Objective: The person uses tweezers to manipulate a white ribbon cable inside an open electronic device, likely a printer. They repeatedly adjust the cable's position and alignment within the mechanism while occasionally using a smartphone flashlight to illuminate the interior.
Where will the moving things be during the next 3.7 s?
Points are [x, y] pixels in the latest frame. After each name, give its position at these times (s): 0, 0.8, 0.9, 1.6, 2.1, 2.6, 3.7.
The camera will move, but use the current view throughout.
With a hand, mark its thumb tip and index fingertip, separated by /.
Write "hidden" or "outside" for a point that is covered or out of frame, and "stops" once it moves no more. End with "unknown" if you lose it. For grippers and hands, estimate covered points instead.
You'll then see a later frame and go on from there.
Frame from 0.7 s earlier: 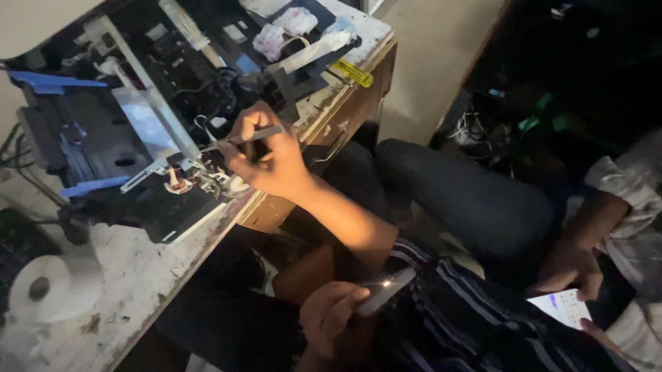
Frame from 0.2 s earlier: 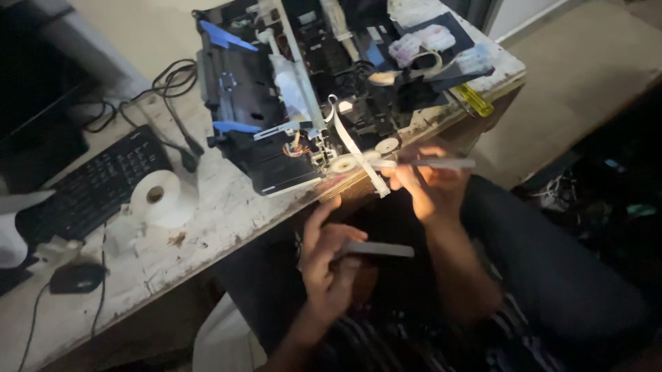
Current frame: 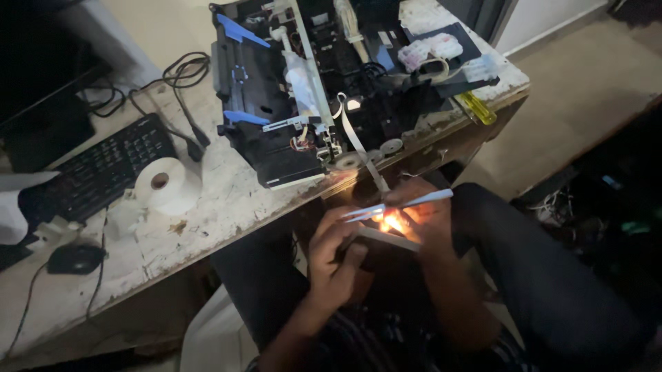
metal tweezers: [401, 205] [438, 200] [413, 159] [367, 108] [373, 113] [376, 125] [411, 123]
smartphone with flashlight on: [381, 244] [365, 247] [357, 244] [352, 239] [354, 241] [359, 240] [384, 190]
white ribbon cable: [360, 151] [360, 151] [360, 151] [355, 148] [358, 149] [346, 108] [360, 141]
left hand: [364, 244]/[362, 227] [346, 227]/[350, 208] [339, 225]/[344, 205] [333, 224]/[341, 212] [335, 226]/[341, 213] [339, 225]/[345, 214] [374, 176]/[368, 169]
right hand: [393, 212]/[393, 203] [383, 186]/[391, 179] [377, 155]/[387, 150] [342, 116]/[348, 114] [343, 121]/[355, 115] [346, 120]/[352, 121] [377, 118]/[381, 123]

